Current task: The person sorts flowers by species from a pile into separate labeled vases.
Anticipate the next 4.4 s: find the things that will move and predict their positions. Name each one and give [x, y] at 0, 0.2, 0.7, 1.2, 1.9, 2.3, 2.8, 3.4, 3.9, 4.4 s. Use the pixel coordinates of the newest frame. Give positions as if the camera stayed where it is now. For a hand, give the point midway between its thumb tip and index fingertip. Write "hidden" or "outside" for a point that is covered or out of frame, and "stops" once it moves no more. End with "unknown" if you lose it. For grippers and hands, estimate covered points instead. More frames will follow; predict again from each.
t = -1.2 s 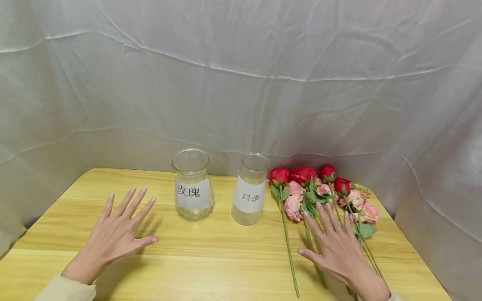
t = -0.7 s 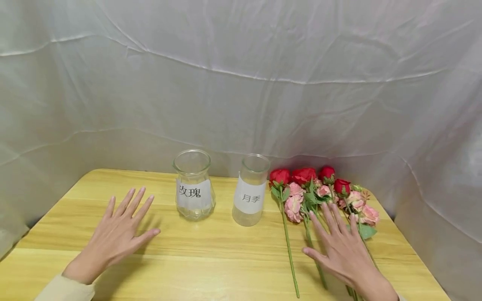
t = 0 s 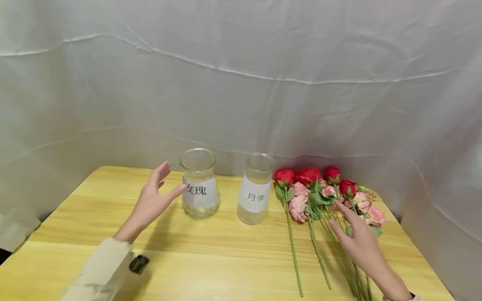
open red rose with leaves: [289, 222] [289, 222] [289, 222] [289, 222] [288, 224] [287, 225] [297, 203] [320, 179] [333, 162] [334, 150]
left hand: [177, 174] [185, 164] [190, 160] stops
right hand: [330, 210] [328, 208] [308, 212] [295, 219] [290, 230] [294, 235] [299, 216] [309, 192] [313, 174] [313, 162]

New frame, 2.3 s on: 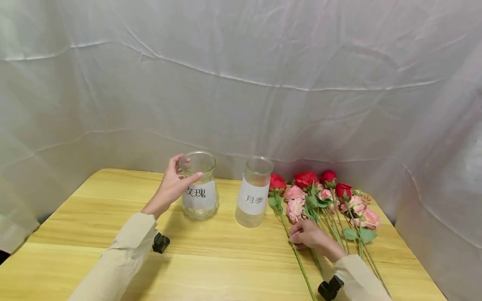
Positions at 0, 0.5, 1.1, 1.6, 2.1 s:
open red rose with leaves: [285, 227] [294, 205] [316, 181] [328, 164] [329, 153]
right hand: [291, 237] [296, 218] [306, 194] [310, 177] [309, 164]

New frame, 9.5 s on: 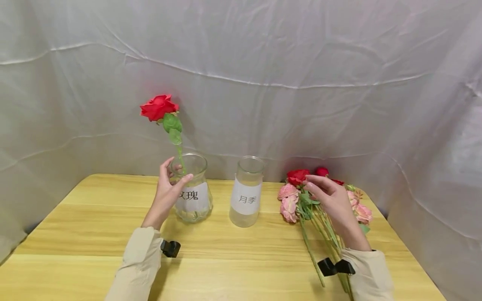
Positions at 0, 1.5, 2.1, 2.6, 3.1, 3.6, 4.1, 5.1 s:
open red rose with leaves: [313, 216] [313, 216] [314, 216] [316, 210] [318, 207] [328, 193] [328, 194] [322, 161]

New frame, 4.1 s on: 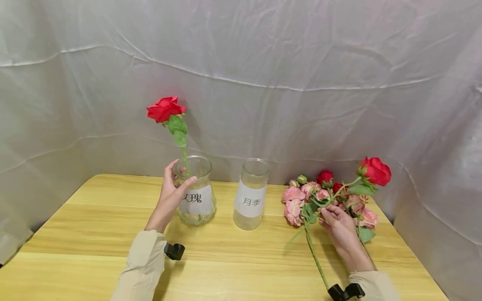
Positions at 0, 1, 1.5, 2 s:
open red rose with leaves: [334, 197] [328, 164] [307, 135] [280, 113]
right hand: [323, 207] [309, 173] [287, 146] [265, 127]

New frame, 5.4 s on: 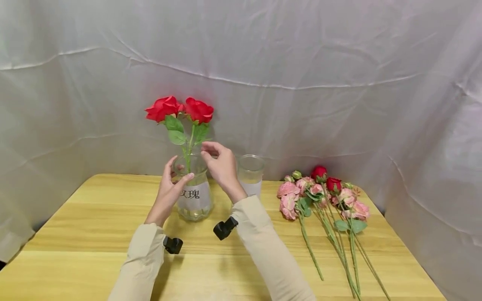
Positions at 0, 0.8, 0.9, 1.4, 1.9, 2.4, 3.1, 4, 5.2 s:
red rosebud on thin stem: [331, 217] [331, 217] [331, 217] [331, 217] [331, 217] [331, 217] [331, 217] [320, 211] [301, 181]
right hand: [204, 147] [264, 139] [279, 143] [319, 164] [334, 183] [339, 199] [339, 215] [336, 217] [330, 198]

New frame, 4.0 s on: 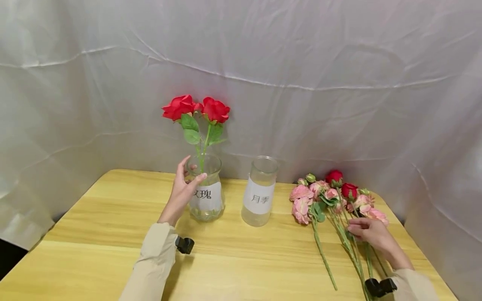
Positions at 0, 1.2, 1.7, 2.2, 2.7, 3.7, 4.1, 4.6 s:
red rosebud on thin stem: [347, 222] [355, 198] [351, 192] [330, 177] [330, 156] [296, 129] [274, 127] [259, 125]
right hand: [351, 224] [346, 204] [335, 197] [323, 183] [321, 159] [284, 134] [270, 132] [253, 131]

